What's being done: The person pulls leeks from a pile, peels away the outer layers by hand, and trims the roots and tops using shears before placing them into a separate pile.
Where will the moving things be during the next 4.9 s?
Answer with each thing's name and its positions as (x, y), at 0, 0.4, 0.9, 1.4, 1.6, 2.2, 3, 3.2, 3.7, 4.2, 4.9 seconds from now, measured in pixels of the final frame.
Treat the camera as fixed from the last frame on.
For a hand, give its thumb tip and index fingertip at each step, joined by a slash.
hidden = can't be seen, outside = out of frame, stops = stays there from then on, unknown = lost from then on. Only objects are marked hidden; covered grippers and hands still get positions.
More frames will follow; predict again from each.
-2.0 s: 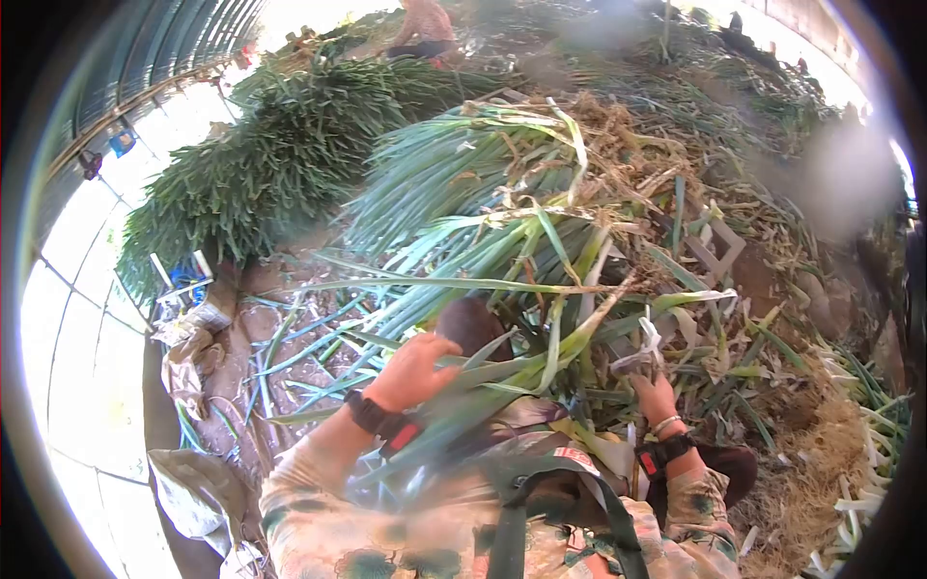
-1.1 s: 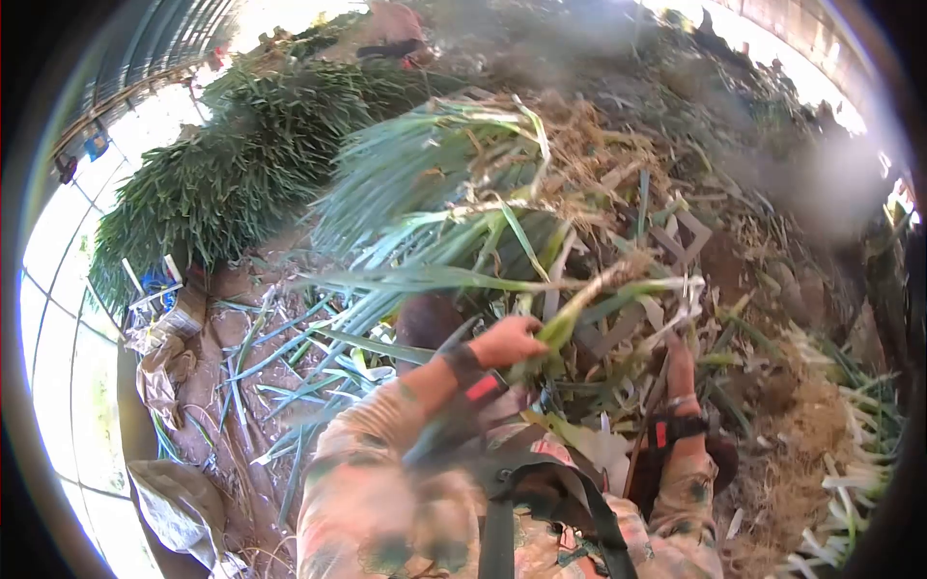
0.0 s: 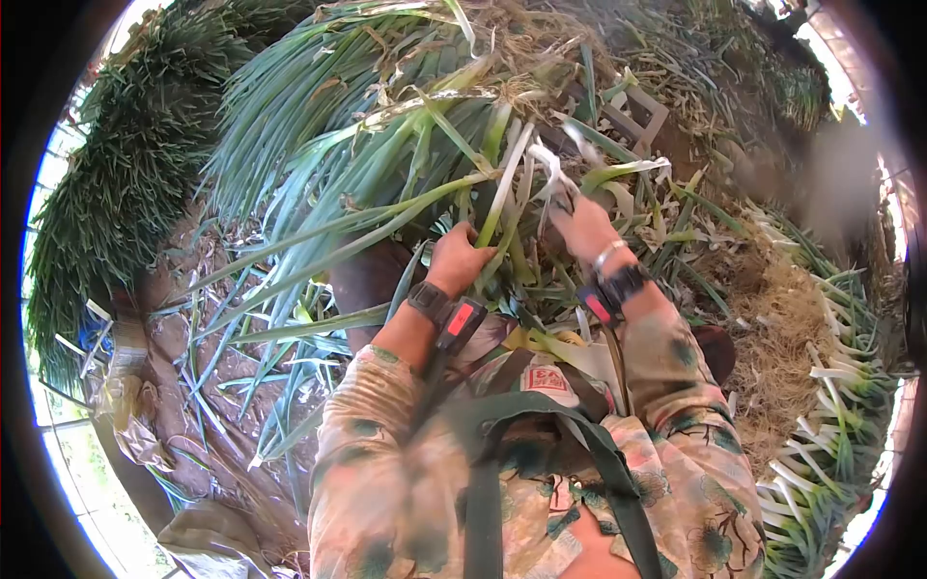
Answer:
metal peeling tool: (559, 193) (564, 213) (583, 243) (588, 265) (549, 318) (554, 305) (549, 233) (548, 252) (558, 236) (562, 248) (579, 244)
leek: (492, 217) (495, 220) (516, 241) (516, 241) (516, 241) (516, 241) (511, 270) (510, 269) (509, 264) (517, 217) (562, 307)
slender leek: (452, 185) (452, 185) (468, 197) (471, 213) (489, 229) (479, 244) (482, 257) (483, 257) (487, 251) (505, 207) (530, 275)
left hand: (493, 253)/(473, 242) (495, 253)/(478, 243) (451, 204)/(444, 201) (468, 236)/(456, 231) (489, 250)/(475, 245) (479, 271)/(469, 245) (479, 291)/(472, 267) (474, 290)/(472, 267) (480, 287)/(472, 277) (508, 241)/(496, 230) (538, 315)/(526, 285)
right hand: (554, 215)/(570, 212) (560, 235)/(577, 233) (580, 261)/(590, 258) (586, 303)/(590, 288) (570, 359)/(577, 348) (561, 334)/(573, 325) (553, 265)/(566, 269) (557, 283)/(568, 284) (562, 270)/(566, 270) (563, 281)/(576, 271) (565, 278)/(551, 251)

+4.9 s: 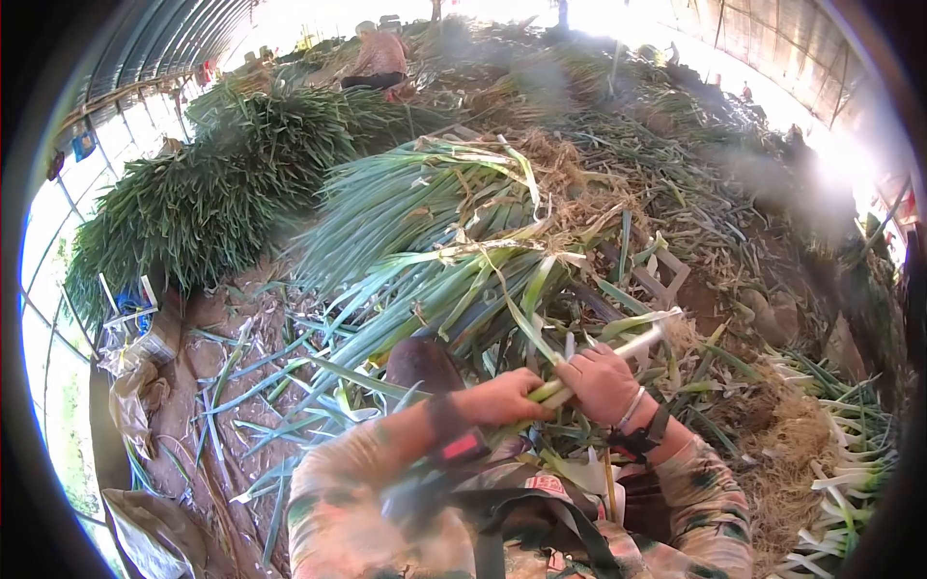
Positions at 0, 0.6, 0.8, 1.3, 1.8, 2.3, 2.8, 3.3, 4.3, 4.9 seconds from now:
metal peeling tool: (594, 381) (606, 379) (606, 379) (606, 379) (606, 379) (606, 379) (606, 379) (606, 379) (611, 375) (644, 369)
leek: (562, 394) (503, 403) (551, 424) (743, 346) (615, 413) (758, 429) hidden hidden hidden hidden
slender leek: (547, 389) (495, 403) (541, 419) (735, 340) (607, 403) (707, 407) hidden hidden hidden hidden
left hand: (548, 417)/(544, 399) (493, 429)/(497, 419) (545, 444)/(546, 431) (408, 394)/(407, 380) (462, 380)/(461, 361) (479, 389)/(478, 379) (483, 384)/(483, 376) (479, 392)/(474, 381) (464, 255)/(465, 250) (474, 255)/(474, 244)
right hand: (574, 395)/(566, 373) (653, 343)/(667, 317) (572, 422)/(564, 397) (763, 358)/(765, 356) (602, 458)/(598, 458) (695, 424)/(690, 417) unknown

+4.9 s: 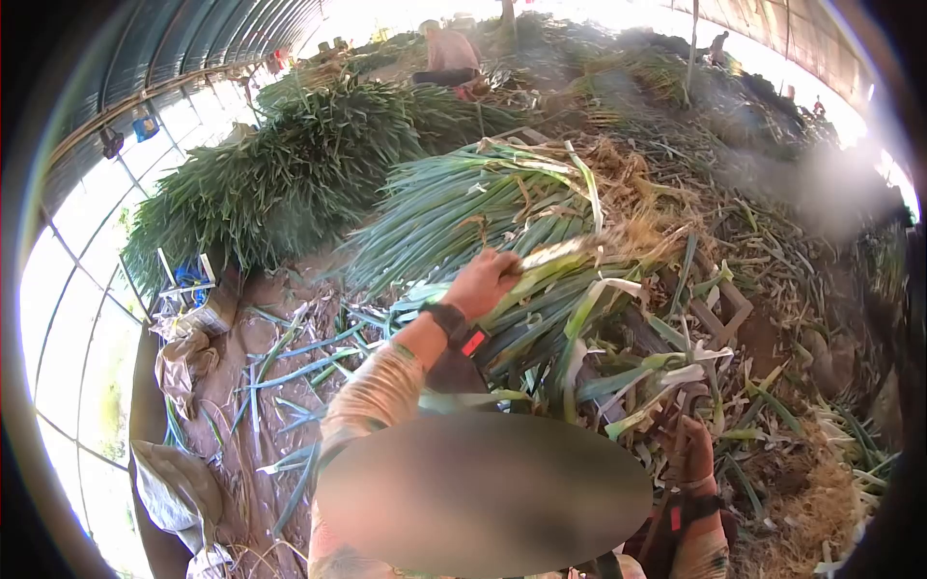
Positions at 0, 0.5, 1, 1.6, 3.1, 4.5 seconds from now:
metal peeling tool: (676, 424) (678, 419) (728, 406) (692, 392) (623, 374) (583, 437)
long leek: (533, 262) (589, 297) (558, 375) (557, 375) (564, 370) (567, 363)
left hand: (514, 277)/(515, 265) (603, 303)/(592, 304) (543, 402)/(539, 400) (536, 395)/(545, 390) (539, 376)/(542, 369) (541, 382)/(544, 369)
right hand: (686, 417)/(675, 412) (688, 415)/(675, 415) (738, 413)/(722, 394) (688, 403)/(685, 392) (614, 392)/(635, 387) (580, 468)/(599, 450)

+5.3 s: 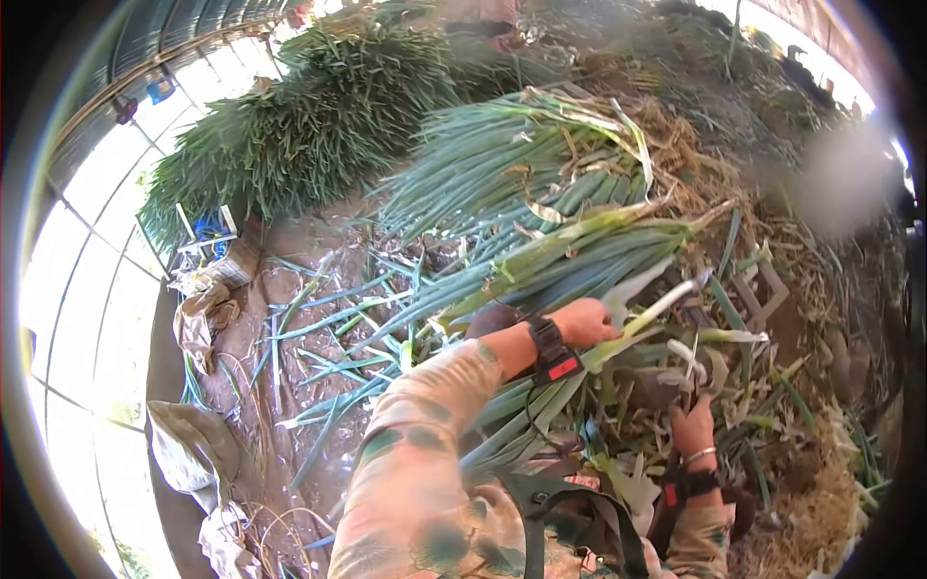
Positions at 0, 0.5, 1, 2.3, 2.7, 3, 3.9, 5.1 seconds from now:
metal peeling tool: (690, 388) (682, 389) (681, 391) (627, 445) (663, 369) (668, 362) (690, 336) (672, 362)
long leek: (616, 343) (625, 337) (625, 337) (625, 337) (625, 337) (625, 337) hidden (671, 307)
thick leek: (579, 232) (604, 224) (636, 277) (620, 338) (623, 345) (623, 349) (646, 356) (641, 332)
left hand: (614, 332)/(602, 324) (579, 250)/(569, 238) (594, 301)/(588, 277) (593, 357)/(579, 342) (598, 361)/(583, 331) (595, 374)/(580, 350) (600, 386)/(598, 354) (614, 368)/(609, 353)
right hand: (675, 405)/(695, 395) (668, 412)/(691, 403) (665, 411)/(690, 402) (619, 477)/(629, 464) (654, 389)/(664, 391) (657, 383)/(669, 388) (676, 350)/(682, 358) (665, 379)/(668, 383)

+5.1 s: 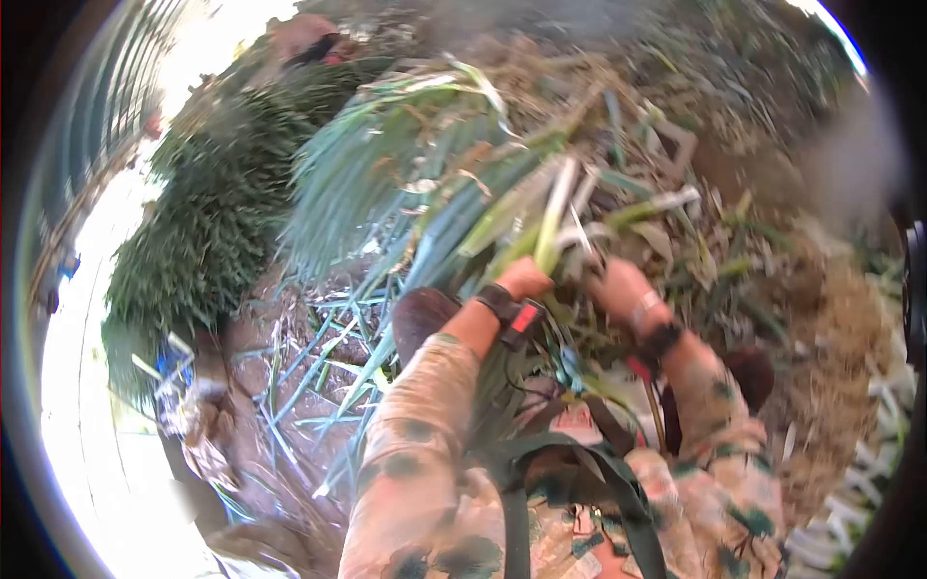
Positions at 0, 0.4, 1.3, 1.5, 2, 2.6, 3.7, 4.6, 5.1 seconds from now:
long leek: (577, 207) (546, 230) (489, 389) (428, 427) (414, 365) (470, 379) (481, 349) hidden hidden
thick leek: (547, 246) (532, 230) (456, 389) (414, 411) (391, 378) (431, 366) (451, 322) hidden hidden
left hand: (547, 291)/(538, 280) (536, 273)/(533, 268) (434, 438)/(451, 403) (397, 472)/(422, 436) (401, 423)/(410, 395) (430, 429)/(451, 391) (420, 308)/(428, 300) (510, 282)/(487, 223) (492, 314)/(498, 292)
right hand: (590, 277)/(600, 279) (600, 284)/(618, 278) (587, 236)/(577, 226) (683, 147)/(690, 135) (747, 170)/(762, 160) (636, 240)/(633, 230) (536, 399)/(521, 336) unknown

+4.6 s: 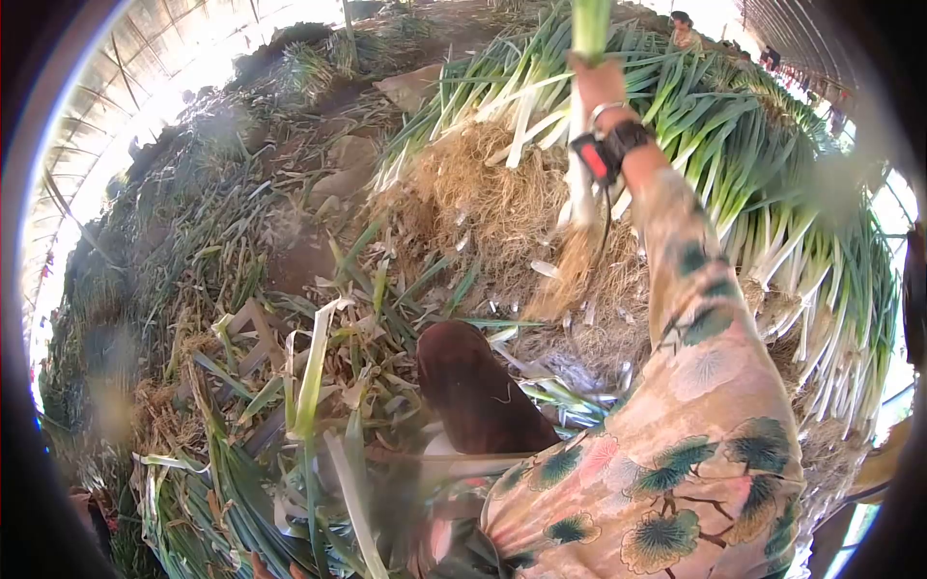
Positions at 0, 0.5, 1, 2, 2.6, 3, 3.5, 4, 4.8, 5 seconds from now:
metal peeling tool: hidden hidden (340, 444) (264, 344) (289, 328) (311, 355) (348, 515) (365, 531) (372, 525) (343, 504)
leek with dry brown skin: hidden hidden hidden hidden (170, 471) (241, 522) (309, 519) (318, 509) stops
leafy leek bunch: hidden hidden (215, 473) (223, 448) (238, 477) stops
left hand: (297, 560)/(251, 555) (342, 562)/(324, 551) (278, 532)/(276, 529) (249, 469)/(229, 467) (185, 506)/(182, 502) (271, 545)/(258, 535) (322, 537)/(334, 537) (325, 532)/(323, 533) (342, 530)/(337, 534) (343, 529)/(338, 533)
right hand: (566, 53)/(603, 60) (337, 378)/(338, 368) (344, 459)/(338, 439) (269, 339)/(267, 352) (289, 316)/(285, 320) (298, 349)/(297, 353) (388, 531)/(363, 509) (394, 535)/(378, 515) (400, 527)/(392, 508) (373, 509)/(369, 491)

